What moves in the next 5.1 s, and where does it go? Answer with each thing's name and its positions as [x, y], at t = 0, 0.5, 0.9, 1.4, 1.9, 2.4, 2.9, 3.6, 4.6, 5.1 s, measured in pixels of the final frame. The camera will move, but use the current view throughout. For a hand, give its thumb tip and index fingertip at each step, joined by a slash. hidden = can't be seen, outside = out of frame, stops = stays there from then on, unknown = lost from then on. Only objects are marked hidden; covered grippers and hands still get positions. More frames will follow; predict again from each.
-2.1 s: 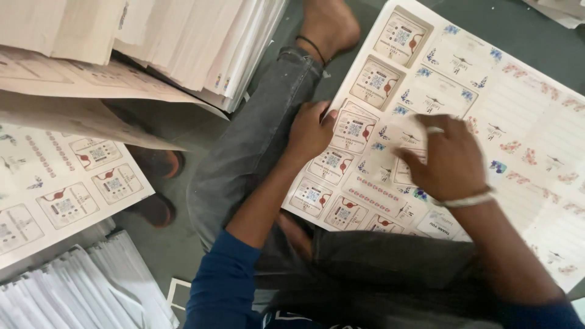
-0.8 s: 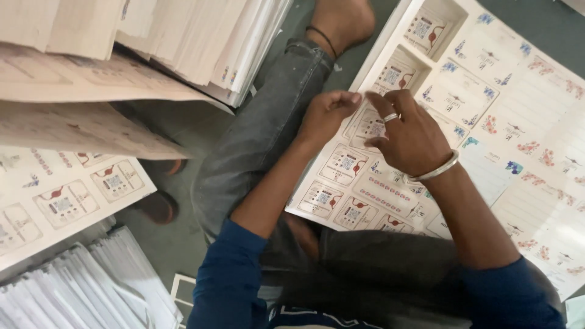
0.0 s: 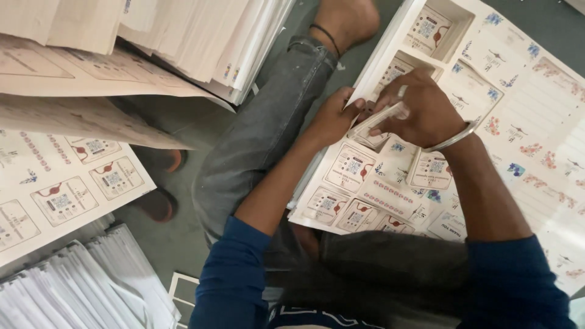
large stack of die-cut printed sheets: [466, 146] [468, 152] [476, 158] [469, 155] [472, 148] [469, 153] [468, 154] [469, 159] [477, 154] [468, 153]
bundle of QR code cards: [378, 121] [378, 129] [451, 170] [451, 172] [451, 172] [451, 172] hidden hidden hidden hidden
bundle of QR code cards: [352, 168] [352, 168] [352, 168] [352, 168] [354, 166] [356, 167] [455, 174] stops
left hand: [362, 99]/[362, 97] [365, 108]/[362, 101] [364, 107]/[360, 101] [354, 129]/[350, 114] [347, 136]/[342, 137] [350, 143]/[352, 140] [346, 138]/[346, 140] [349, 173]/[355, 155] [349, 163]/[357, 152] [344, 136]/[354, 147]
right hand: [374, 134]/[378, 113] [380, 133]/[389, 116] [438, 174]/[445, 152] [363, 173]/[379, 149] [350, 178]/[360, 134] [353, 181]/[367, 153] [432, 176]/[443, 168] [366, 149]/[368, 148] [376, 136]/[376, 143] [343, 171]/[367, 152]

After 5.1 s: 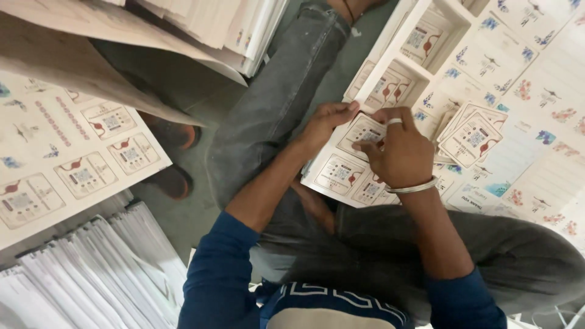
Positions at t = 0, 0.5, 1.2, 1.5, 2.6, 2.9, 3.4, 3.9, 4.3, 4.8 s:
large stack of die-cut printed sheets: [489, 114] [496, 114] [500, 128] [500, 121] [490, 113] [487, 115] [485, 115] [485, 114] [486, 108] [526, 135]
bundle of QR code cards: [363, 137] [358, 135] [362, 136] [385, 158] [489, 128] [489, 128] [489, 128] [489, 128] [489, 128] hidden
bundle of QR code cards: [340, 175] [340, 175] [340, 175] [340, 175] [340, 175] [340, 175] [340, 175] [338, 167] [337, 186] [490, 126]
left hand: [355, 107]/[366, 119] [355, 102]/[363, 114] [355, 102]/[359, 111] [350, 97]/[352, 108] [334, 147]/[334, 144] [333, 161]/[337, 151] [334, 172]/[343, 158] [322, 136]/[335, 142] [319, 134]/[324, 147] [374, 154]/[353, 121]
right hand: [356, 142]/[380, 120] [356, 146]/[376, 130] [368, 143]/[380, 134] [411, 180]/[414, 165] [356, 144]/[356, 138] [358, 145]/[357, 145] [353, 147]/[352, 147] [334, 176]/[352, 156] [362, 197]/[361, 183] [481, 135]/[504, 111]

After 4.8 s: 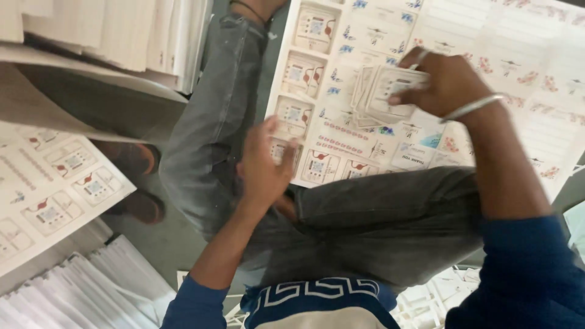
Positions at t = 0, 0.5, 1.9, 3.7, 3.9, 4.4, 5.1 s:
bundle of QR code cards: [399, 90] [397, 89] [431, 63] hidden hidden hidden hidden
left hand: [299, 140]/[278, 117] [379, 93]/[352, 90] [437, 91]/[425, 31] outside outside outside outside
right hand: [392, 99]/[408, 74] [387, 103]/[404, 108] [435, 107]/[461, 26] [446, 82]/[446, 64] [444, 62]/[444, 49] outside outside

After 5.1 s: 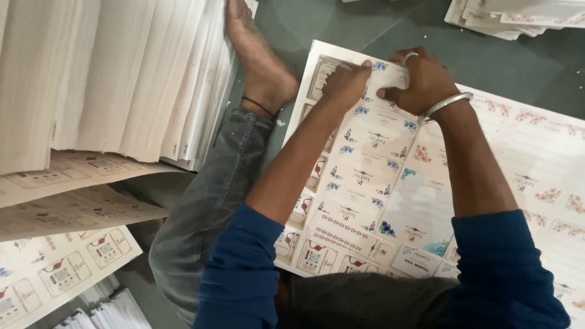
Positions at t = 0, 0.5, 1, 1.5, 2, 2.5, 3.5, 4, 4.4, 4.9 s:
large stack of die-cut printed sheets: [439, 187] [441, 183] [444, 187] [441, 187] [444, 197] [437, 183] [428, 195] [424, 195] [429, 195] [428, 190]
bundle of blue floral cards: [388, 86] [387, 84] [391, 64] [447, 42] [515, 78] [476, 173] [487, 202] stops
bundle of blue floral cards: [379, 135] [379, 135] [379, 135] [379, 135] [379, 135] [379, 135] [368, 138] stops
left hand: [369, 64]/[367, 78] [376, 55]/[366, 77] [381, 53]/[366, 76] [374, 57]/[360, 79] [369, 66]/[354, 83] [329, 117]/[328, 109] [345, 136]/[344, 131] [351, 134]/[337, 126] [349, 139]/[344, 130] [357, 129]/[358, 126]
right hand: [382, 96]/[395, 62] [377, 102]/[396, 64] [397, 69]/[402, 53] [455, 38]/[478, 27] [501, 67]/[527, 49] [474, 179]/[497, 160] [360, 134]/[375, 110] [362, 131]/[373, 116] [370, 126]/[377, 118] [371, 116]/[377, 116]

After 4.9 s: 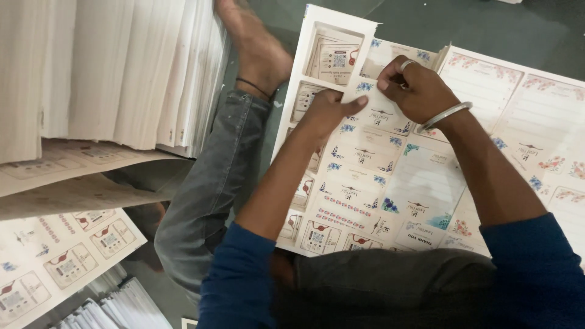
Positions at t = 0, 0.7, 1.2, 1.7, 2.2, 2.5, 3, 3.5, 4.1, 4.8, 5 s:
large stack of die-cut printed sheets: [439, 160] [445, 164] [435, 166] [443, 162] [434, 170] [428, 167] [426, 166] [430, 177] [424, 172] [438, 162] [437, 163]
bundle of blue floral cards: [382, 110] [388, 118] [363, 118] [501, 173] [498, 183] [498, 183] [498, 183] [498, 183] [498, 183] hidden hidden
bundle of blue floral cards: [367, 149] [367, 149] [367, 149] [367, 149] [367, 149] [360, 150] [360, 154] [365, 166] [364, 145] [474, 170] [494, 179]
left hand: [366, 99]/[366, 97] [362, 120]/[366, 100] [344, 77]/[364, 94] [356, 98]/[348, 110] [349, 108]/[339, 110] [328, 134]/[327, 118] [328, 139]/[338, 145] [341, 158]/[344, 145] [326, 125]/[340, 122] [344, 149]/[339, 154] [344, 150]/[340, 158]
right hand: [381, 84]/[386, 84] [384, 89]/[386, 88] [369, 130]/[379, 118] [485, 182]/[540, 153] [360, 154]/[369, 129] [357, 151]/[367, 128] [358, 146]/[364, 132] [363, 137]/[366, 136] [376, 149]/[392, 135] [444, 179]/[461, 160] [363, 195]/[379, 181]

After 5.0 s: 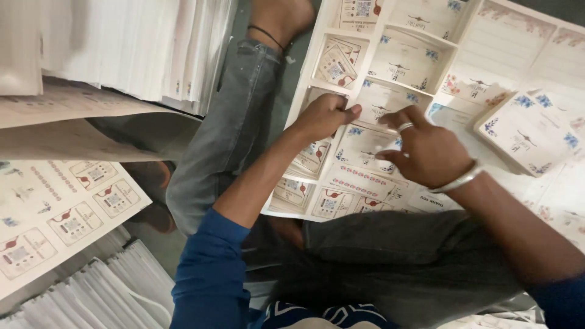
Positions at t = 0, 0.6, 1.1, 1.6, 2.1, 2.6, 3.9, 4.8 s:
large stack of die-cut printed sheets: [457, 123] [454, 123] [455, 127] [459, 124] [451, 119] [479, 132] [442, 134] [442, 134]
bundle of blue floral cards: [367, 151] [357, 151] [355, 154] [363, 156] [446, 122] [546, 126] [514, 141] [514, 141]
left hand: [358, 110]/[352, 119] [357, 109]/[348, 113] [359, 110]/[351, 125] [356, 107]/[358, 121] [354, 103]/[354, 102] [349, 116]/[340, 109] [336, 170]/[316, 151] [340, 178]/[319, 160]
right hand: [377, 158]/[395, 143] [358, 161]/[367, 124] [358, 166]/[360, 136] [360, 168]/[359, 125] [433, 140]/[451, 114] [530, 146]/[569, 106] [346, 189]/[353, 161] [349, 184]/[358, 165]

